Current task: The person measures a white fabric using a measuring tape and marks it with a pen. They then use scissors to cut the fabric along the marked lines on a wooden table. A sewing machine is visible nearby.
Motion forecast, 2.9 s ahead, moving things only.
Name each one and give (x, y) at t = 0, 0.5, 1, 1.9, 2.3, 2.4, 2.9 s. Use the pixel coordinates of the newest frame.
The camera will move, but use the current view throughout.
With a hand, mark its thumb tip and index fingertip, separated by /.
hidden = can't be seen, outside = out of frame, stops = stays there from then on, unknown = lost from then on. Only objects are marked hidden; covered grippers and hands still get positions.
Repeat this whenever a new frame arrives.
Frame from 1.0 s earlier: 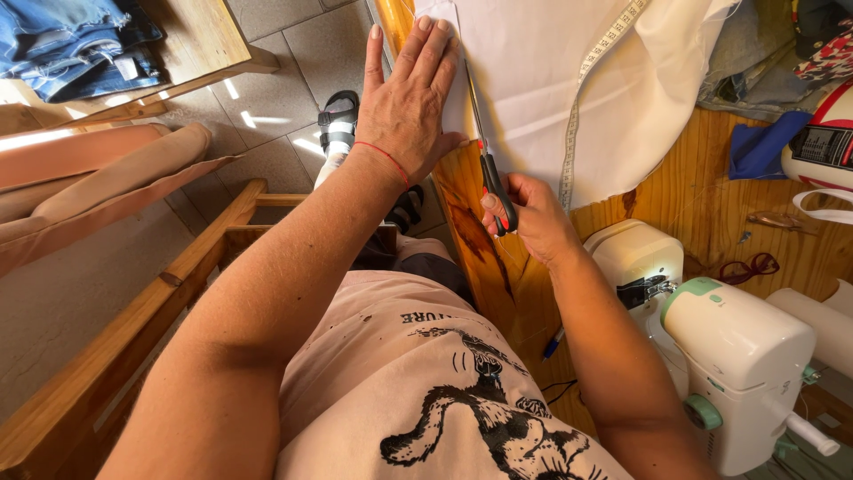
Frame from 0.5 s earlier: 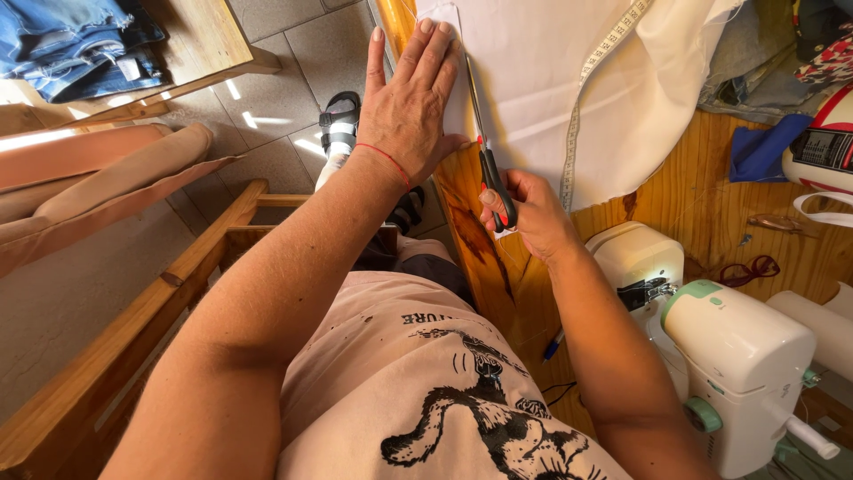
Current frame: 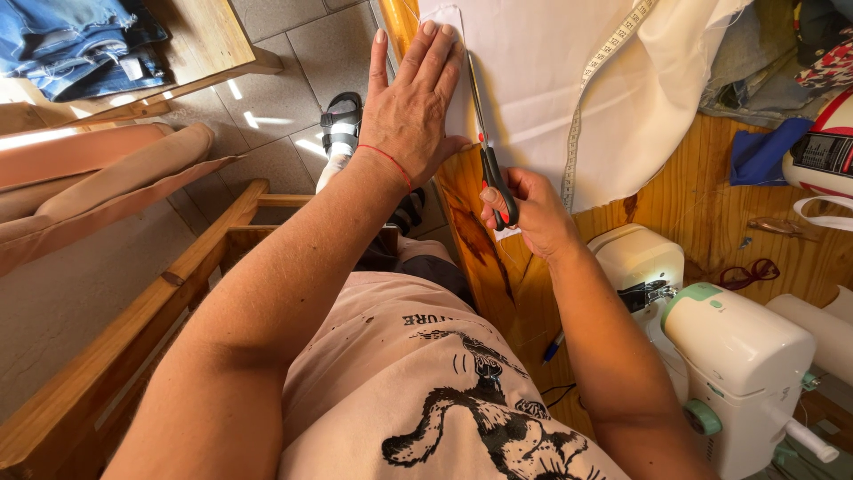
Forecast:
scissors with black and red handles: (486, 151) (485, 146) (483, 138) (482, 131) (482, 123) stops
right hand: (484, 192)/(490, 196) (483, 186)/(491, 194) (482, 180)/(489, 189) (480, 172)/(486, 178) (480, 166)/(490, 176) (479, 165)/(490, 176) (481, 158)/(487, 167)

